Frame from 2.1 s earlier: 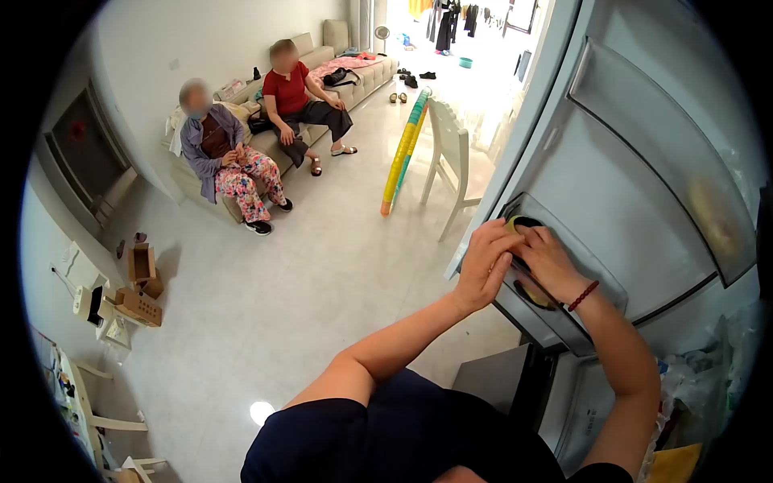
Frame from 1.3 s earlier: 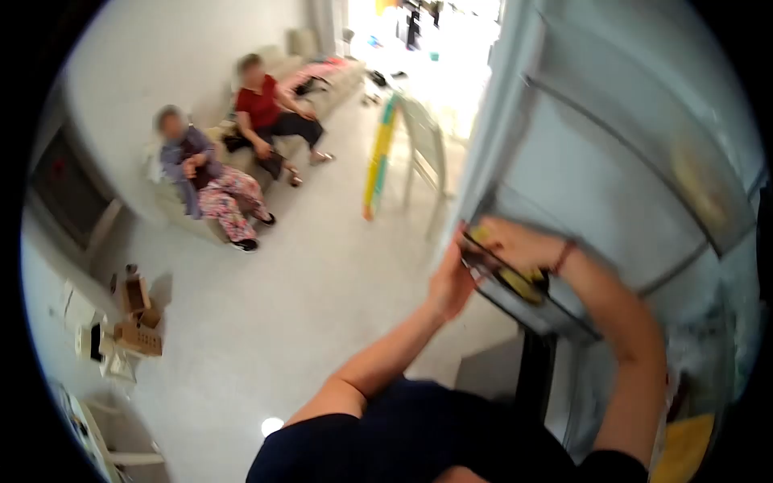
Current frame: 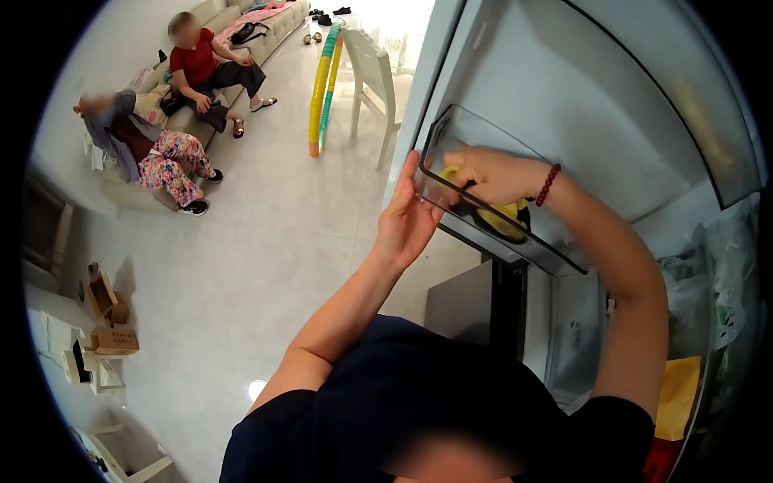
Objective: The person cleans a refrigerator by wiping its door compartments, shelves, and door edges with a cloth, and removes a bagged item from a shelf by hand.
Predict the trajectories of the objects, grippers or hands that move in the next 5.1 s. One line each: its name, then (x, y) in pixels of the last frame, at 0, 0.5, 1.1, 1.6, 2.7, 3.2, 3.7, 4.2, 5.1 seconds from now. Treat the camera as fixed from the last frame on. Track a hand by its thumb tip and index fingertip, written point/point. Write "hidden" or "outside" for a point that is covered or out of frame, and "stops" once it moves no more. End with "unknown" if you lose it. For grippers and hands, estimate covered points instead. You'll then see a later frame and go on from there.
yellow and dark gray cloth: (493, 210) (514, 201) (503, 211) (504, 214) (501, 212) (494, 210) (491, 209) (426, 144) (500, 84)
left hand: (407, 177)/(418, 152) (413, 192)/(420, 155) (424, 191)/(421, 158) (410, 192)/(414, 176) (395, 192)/(401, 183) (416, 160)/(421, 138) (377, 155)/(399, 132) (359, 133)/(432, 96) (486, 172)/(472, 169)
right hand: (469, 194)/(455, 198) (508, 175)/(495, 176) (498, 192)/(487, 194) (496, 198)/(483, 198) (494, 195)/(482, 198) (485, 195)/(466, 192) (476, 193)/(456, 180) (437, 199)/(428, 181) (493, 58)/(520, 10)

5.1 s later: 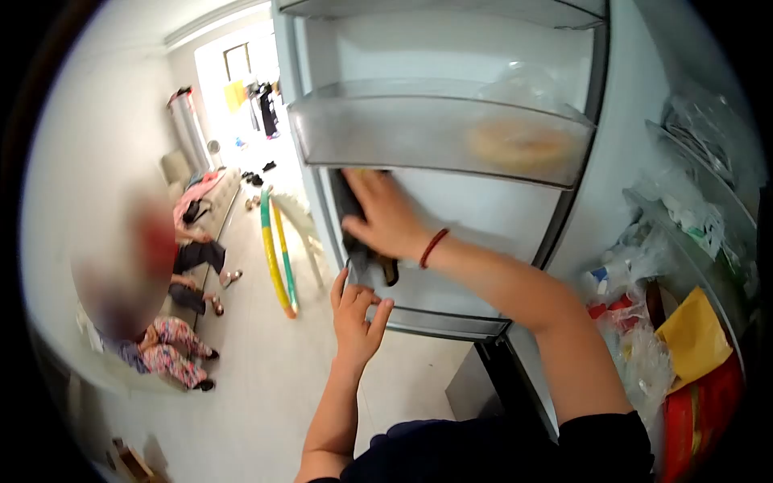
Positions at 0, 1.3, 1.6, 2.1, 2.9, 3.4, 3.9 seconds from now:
yellow and dark gray cloth: (362, 235) (416, 258) (404, 191) (495, 256) (493, 265) (493, 268) (493, 260)
flatbread in a clear plastic bag: (519, 133) (519, 133) (519, 133) (519, 133) (490, 94) (474, 51) (570, 69)
left hand: (390, 301)/(380, 304) (396, 254)/(391, 236) (398, 188)/(370, 170) (490, 255)/(496, 229) (495, 260)/(496, 236) (495, 259)/(496, 235) (487, 247)/(485, 226)
right hand: (349, 217)/(349, 165) (477, 269)/(457, 246) (557, 222)/(556, 207) (525, 79)/(519, 58) (517, 100)/(531, 93) (515, 62)/(505, 58) (606, 99)/(597, 54)

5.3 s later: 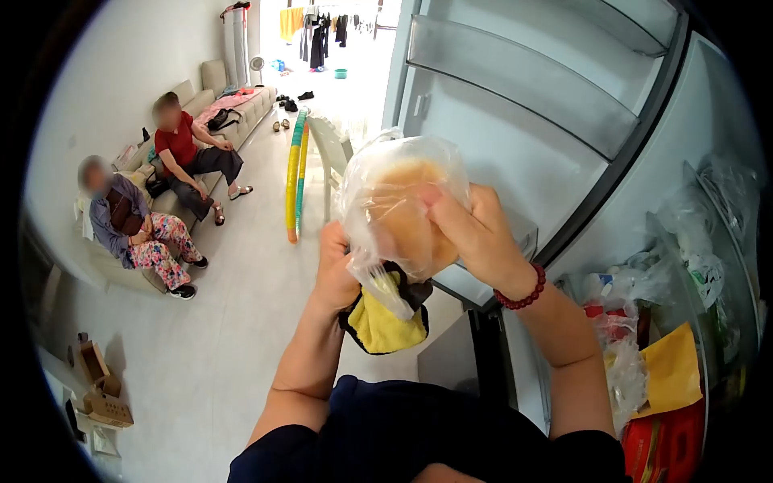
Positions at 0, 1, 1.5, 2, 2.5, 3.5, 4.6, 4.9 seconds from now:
yellow and dark gray cloth: (386, 314) (264, 310) (278, 350) (298, 351) (285, 324) (486, 36) (458, 30) (518, 65)
flatbread in a clear plastic bag: (405, 211) (228, 246) (197, 345) outside hidden hidden hidden hidden
left hand: (378, 241)/(387, 235) (243, 261)/(251, 253) (212, 350)/(214, 345) outside (255, 313)/(259, 306) (416, 41)/(475, 66) (414, 48)/(475, 81) (412, 53)/(470, 78)
right hand: (426, 193)/(407, 203) (252, 249)/(249, 237) (274, 342)/(266, 338) (289, 341)/(286, 343) (285, 320)/(281, 326) (468, 8)/(487, 40) outside/(434, 26) (507, 38)/(518, 61)

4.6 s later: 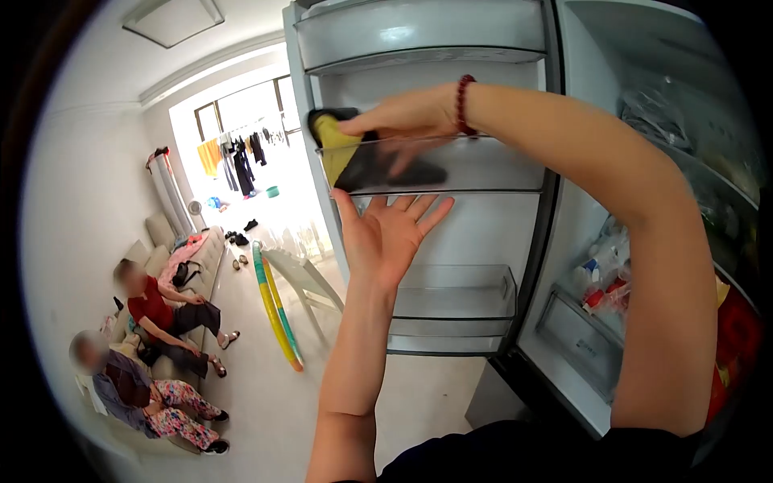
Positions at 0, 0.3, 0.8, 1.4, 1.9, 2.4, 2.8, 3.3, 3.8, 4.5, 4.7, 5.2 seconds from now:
yellow and dark gray cloth: (360, 155) (423, 161) (449, 132) (446, 168) (471, 163) (427, 166) (433, 169) (479, 168) (439, 157) (346, 149) (347, 161) (368, 165)
left hand: (331, 187)/(394, 181) (331, 194)/(388, 182) (335, 193)/(382, 180) (358, 147)/(355, 146) (404, 125)/(402, 127) (430, 145)/(416, 105) (432, 151)/(409, 143) (433, 153)/(410, 150) (423, 150)/(404, 143) (348, 198)/(332, 176) (353, 198)/(329, 176) (359, 205)/(329, 177)
right hand: (335, 133)/(337, 153) (403, 136)/(422, 154) (412, 101)/(430, 108) (414, 161)/(413, 174) (458, 105)/(450, 124) (417, 154)/(405, 144) (422, 165)/(403, 168) (525, 145)/(527, 146) (443, 146)/(432, 152) (329, 123)/(331, 121) (334, 147)/(344, 155) (341, 171)/(356, 165)

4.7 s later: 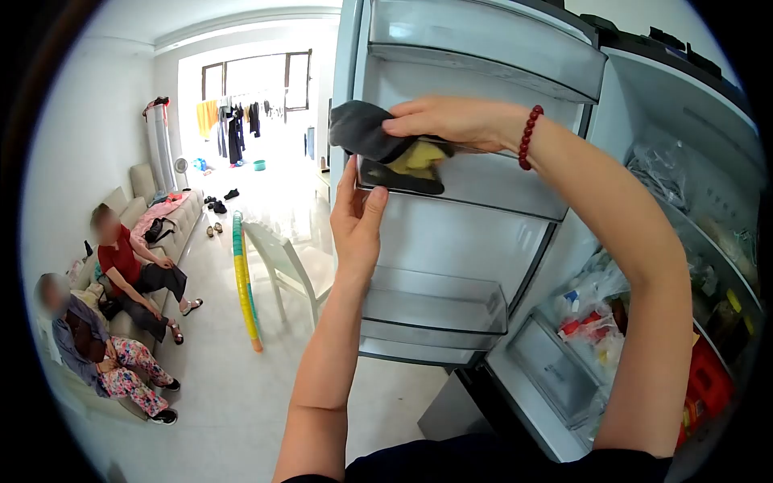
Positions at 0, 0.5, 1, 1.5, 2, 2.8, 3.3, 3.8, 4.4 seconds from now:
yellow and dark gray cloth: (389, 147) (416, 157) (452, 163) (509, 178) (446, 149) (285, 214) (345, 222) (477, 280) (480, 237)
left hand: (382, 186)/(356, 158) (386, 194)/(358, 159) (384, 193)/(355, 162) (384, 192)/(357, 164) (380, 187)/(355, 160) (292, 183)/(282, 170) (352, 210)/(328, 188) (462, 281)/(477, 255) (453, 230)/(454, 201)
right hand: (382, 130)/(381, 140) (389, 155)/(396, 154) (481, 185)/(492, 180) (550, 205)/(562, 195) (445, 114)/(444, 126) (452, 157)/(451, 128) (463, 153)/(471, 160) (460, 152)/(464, 155) (477, 171)/(468, 157)

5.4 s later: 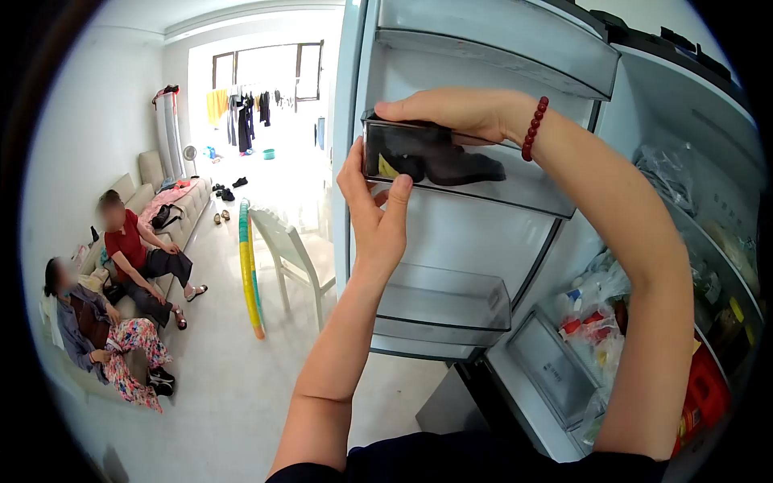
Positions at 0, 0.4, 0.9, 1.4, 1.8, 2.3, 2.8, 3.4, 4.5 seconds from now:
yellow and dark gray cloth: (423, 152) (461, 159) (573, 150) (527, 175) (522, 173) (596, 168) (556, 224) (502, 247) (475, 234)
left hand: (405, 177)/(359, 141) (412, 186)/(362, 146) (405, 179)/(361, 147) (487, 184)/(505, 190) (479, 167)/(504, 177) (493, 203)/(500, 222) (518, 148)/(493, 149) (524, 151)/(502, 149) (532, 158)/(521, 153)
right hand: (378, 113)/(385, 144) (390, 117)/(414, 150) (588, 78)/(566, 105) (517, 165)/(537, 165) (504, 156)/(511, 173) (637, 156)/(620, 147) (567, 212)/(555, 219) (526, 218)/(513, 205) (520, 184)/(506, 166)

